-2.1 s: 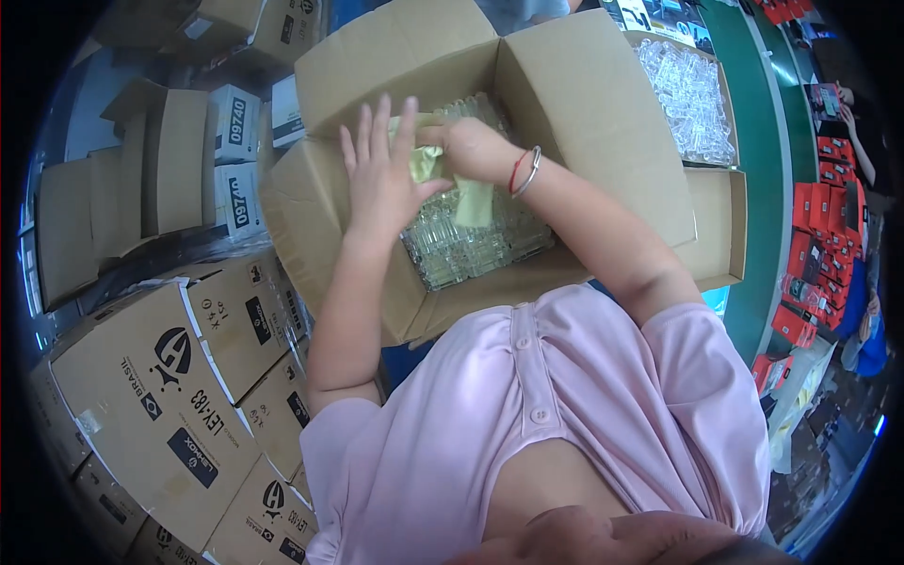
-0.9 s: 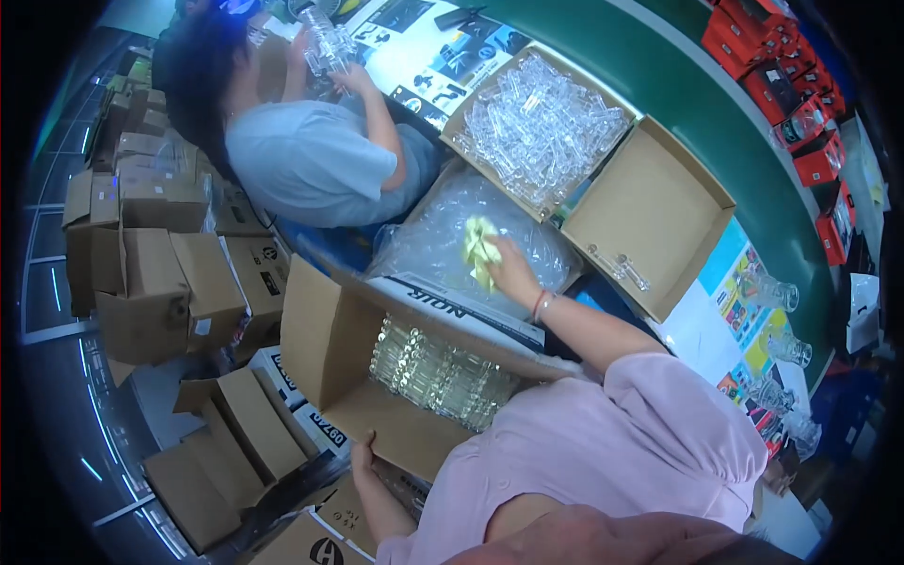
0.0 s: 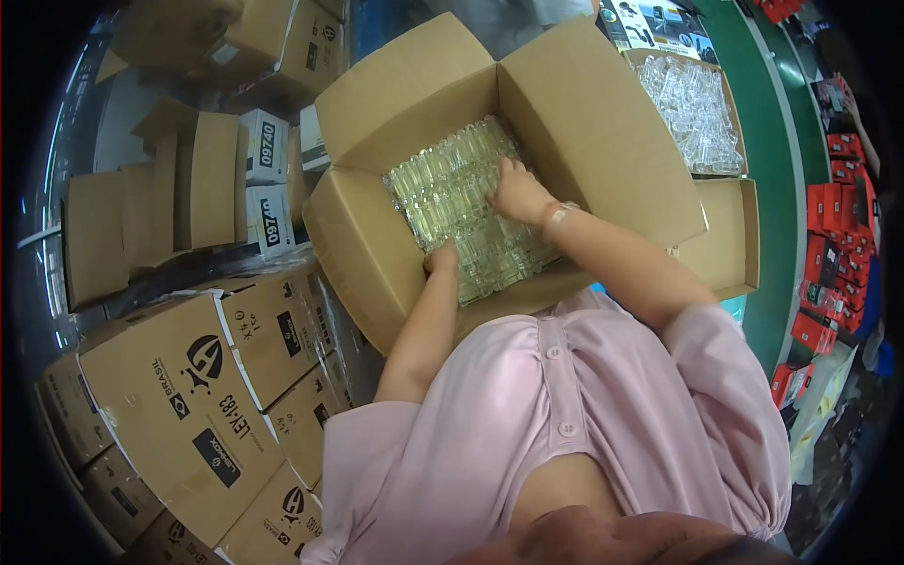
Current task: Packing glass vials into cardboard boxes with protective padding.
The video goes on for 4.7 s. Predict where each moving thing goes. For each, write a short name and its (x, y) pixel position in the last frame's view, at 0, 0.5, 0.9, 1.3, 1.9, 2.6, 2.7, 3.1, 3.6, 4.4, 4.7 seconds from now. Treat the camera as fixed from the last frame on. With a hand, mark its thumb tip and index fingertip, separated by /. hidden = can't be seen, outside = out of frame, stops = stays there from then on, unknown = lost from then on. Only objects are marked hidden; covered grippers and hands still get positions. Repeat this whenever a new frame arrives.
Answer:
bunch of clear glass vials: (483, 236) (504, 234) (497, 239) (490, 234) (470, 204) (714, 106) (708, 106) (694, 114) hidden hidden hidden
left hand: (453, 239)/(442, 247) (482, 247)/(444, 252) (482, 233)/(460, 249) (492, 244)/(468, 244) (483, 217)/(477, 201) (713, 128)/(701, 105) (708, 128)/(690, 103) (684, 134)/(676, 97) (675, 110)/(688, 84) (443, 228)/(418, 227) (461, 204)/(419, 216)
right hand: (505, 193)/(513, 165) (541, 210)/(559, 201) (510, 225)/(543, 203) (489, 236)/(519, 216) (478, 208)/(502, 192) (717, 115)/(718, 114) (712, 115)/(721, 120) (711, 117)/(733, 121) (739, 157)/(747, 153) (721, 87)/(716, 68) (490, 165)/(504, 154)

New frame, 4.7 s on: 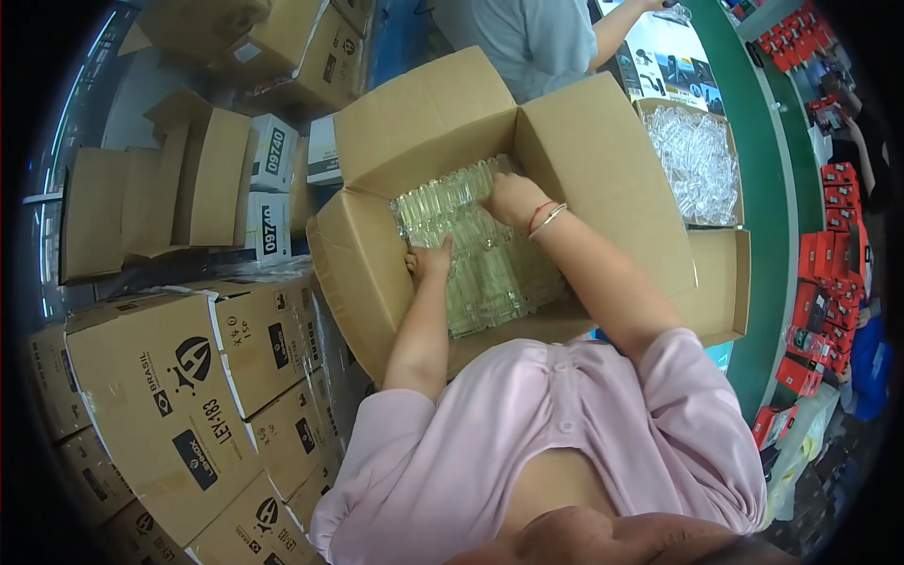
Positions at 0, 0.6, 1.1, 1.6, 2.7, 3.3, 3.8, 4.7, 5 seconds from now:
bunch of clear glass vials: (463, 230) (462, 228) (468, 214) (517, 163) (719, 140) (717, 149) hidden hidden hidden
left hand: (452, 240)/(410, 250) (472, 232)/(437, 237) (473, 226)/(464, 224) (489, 191)/(474, 171) (697, 149)/(675, 124) (691, 165)/(688, 130) (680, 144)/(676, 120) (474, 293)/(446, 263) (483, 301)/(465, 269)
right hand: (483, 207)/(498, 195) (490, 216)/(526, 203) (468, 212)/(497, 205) (488, 170)/(501, 152) (707, 145)/(714, 142) (716, 153)/(724, 152) (723, 169)/(732, 166) (669, 91)/(668, 91) (655, 76)/(658, 64)

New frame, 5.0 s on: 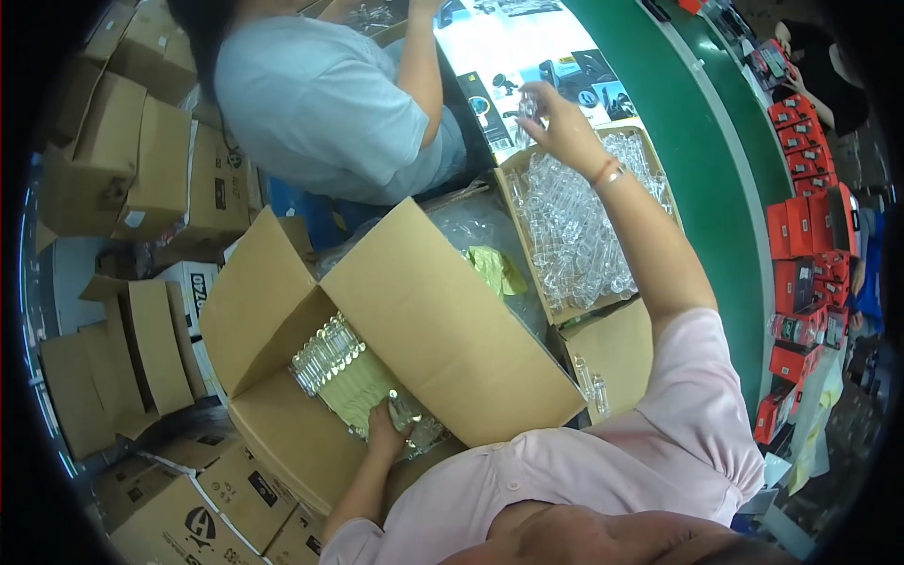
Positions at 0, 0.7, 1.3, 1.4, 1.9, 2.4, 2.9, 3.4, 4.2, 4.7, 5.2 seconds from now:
bunch of clear glass vials: (404, 414) (416, 380) (394, 425) (394, 424) (431, 423) (330, 378) (539, 209) (549, 248) hidden hidden hidden
bunch of clear glass vials: hidden (465, 408) hidden hidden hidden (398, 435) (710, 328) (678, 164) (629, 115) (588, 117) hidden
single clear glass vial: hidden hidden hidden hidden hidden hidden hidden hidden hidden (592, 99) (618, 90)
bunch of clear glass vials: hidden hidden hidden hidden hidden hidden hidden hidden (492, 482) (419, 435) hidden
left hand: (413, 424)/(387, 399) (428, 387)/(405, 379) (385, 411)/(385, 408) (389, 412)/(387, 405) (431, 428)/(423, 415) (339, 368)/(333, 351) (562, 239)/(547, 218) (556, 277)/(524, 238) (546, 360)/(565, 337) (411, 439)/(397, 415) (435, 442)/(428, 433)
right hand: (527, 116)/(528, 96) (518, 357)/(487, 349) (426, 431)/(413, 416) (440, 415)/(430, 399) (404, 451)/(397, 433) (435, 458)/(418, 436) (710, 336)/(720, 309) (668, 177)/(684, 167) (630, 125)/(638, 112) (599, 114)/(596, 104) (627, 107)/(629, 94)

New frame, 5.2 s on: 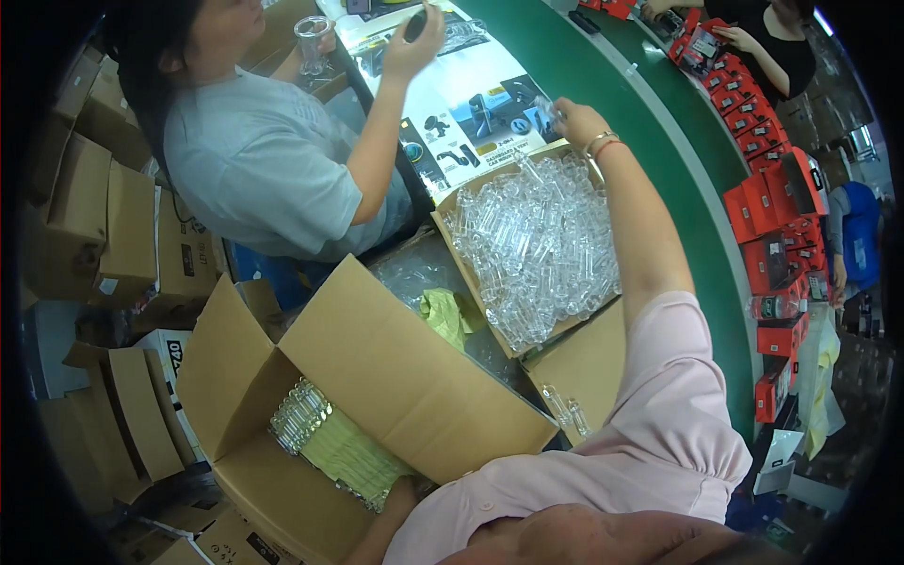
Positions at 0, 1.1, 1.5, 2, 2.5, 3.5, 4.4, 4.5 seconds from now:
bunch of clear glass vials: hidden hidden (395, 456) (447, 546) (458, 543) (434, 522) (454, 468) (455, 466)
left hand: (425, 489)/(416, 481) (456, 454)/(456, 441) (397, 465)/(396, 456) (448, 528)/(455, 496) (466, 537)/(468, 502) (456, 508)/(435, 478) (392, 433)/(445, 422) (395, 431)/(448, 418)
right hand: (559, 126)/(560, 112) (598, 261)/(598, 243) (514, 484)/(501, 471) (436, 540)/(420, 534) (433, 518)/(439, 521) (426, 494)/(414, 470) (433, 479)/(449, 439) (432, 473)/(449, 435)

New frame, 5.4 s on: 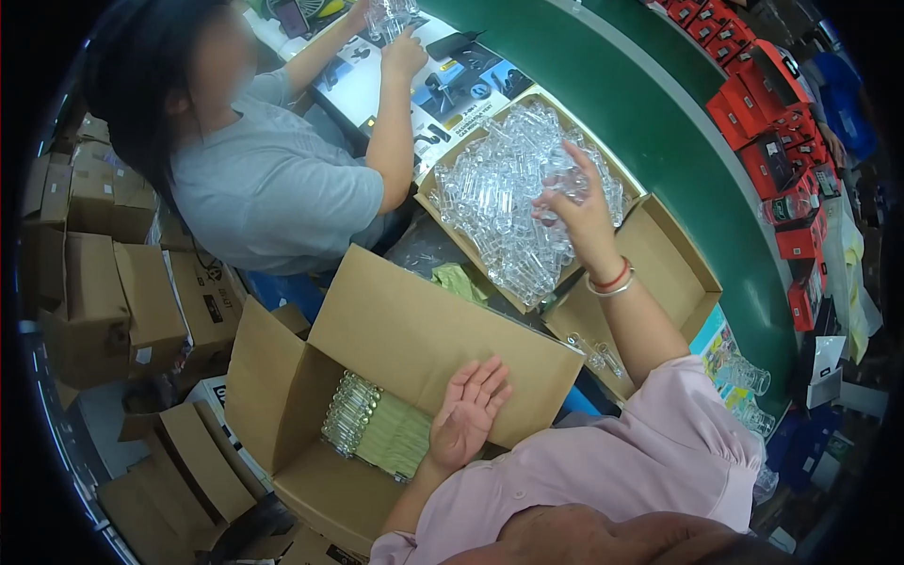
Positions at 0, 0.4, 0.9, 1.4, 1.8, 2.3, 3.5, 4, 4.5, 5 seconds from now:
bunch of clear glass vials: (561, 195) (490, 225) (479, 216) hidden hidden hidden hidden hidden hidden hidden
bunch of clear glass vials: hidden hidden hidden hidden hidden (402, 525) hidden (421, 488) (387, 508) (625, 341)
right hand: (551, 195)/(569, 147) (484, 230)/(485, 201) (461, 242)/(457, 211) (462, 239)/(450, 206) (500, 269)/(484, 238) (494, 456)/(457, 445) (459, 472)/(463, 471) (400, 473)/(409, 462) (381, 479)/(344, 428) (530, 297)/(525, 246)

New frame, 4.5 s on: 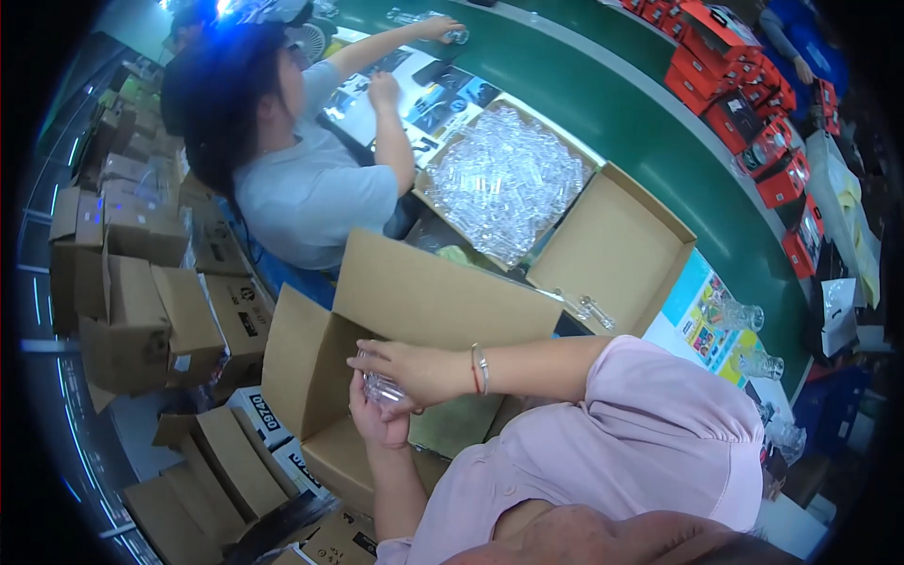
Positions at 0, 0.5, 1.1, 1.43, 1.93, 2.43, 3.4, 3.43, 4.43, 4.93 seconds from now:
bunch of clear glass vials: (381, 387) (521, 220) (477, 136) hidden hidden hidden hidden hidden hidden hidden
left hand: (353, 373)/(367, 348) (495, 223)/(493, 207) (420, 326)/(409, 308) (403, 392)/(401, 383) (427, 415)/(426, 408) (446, 413)/(434, 404) (381, 400)/(359, 412) (381, 400)/(359, 412) (375, 400)/(363, 399) (382, 394)/(366, 393)
right hand: (391, 407)/(361, 360) (497, 242)/(490, 207) (495, 156)/(475, 143) (491, 169)/(479, 156) (444, 160)/(431, 158) (426, 165)/(417, 163) (433, 161)/(441, 154) (431, 156)/(438, 151) (474, 240)/(464, 231) (479, 249)/(461, 238)

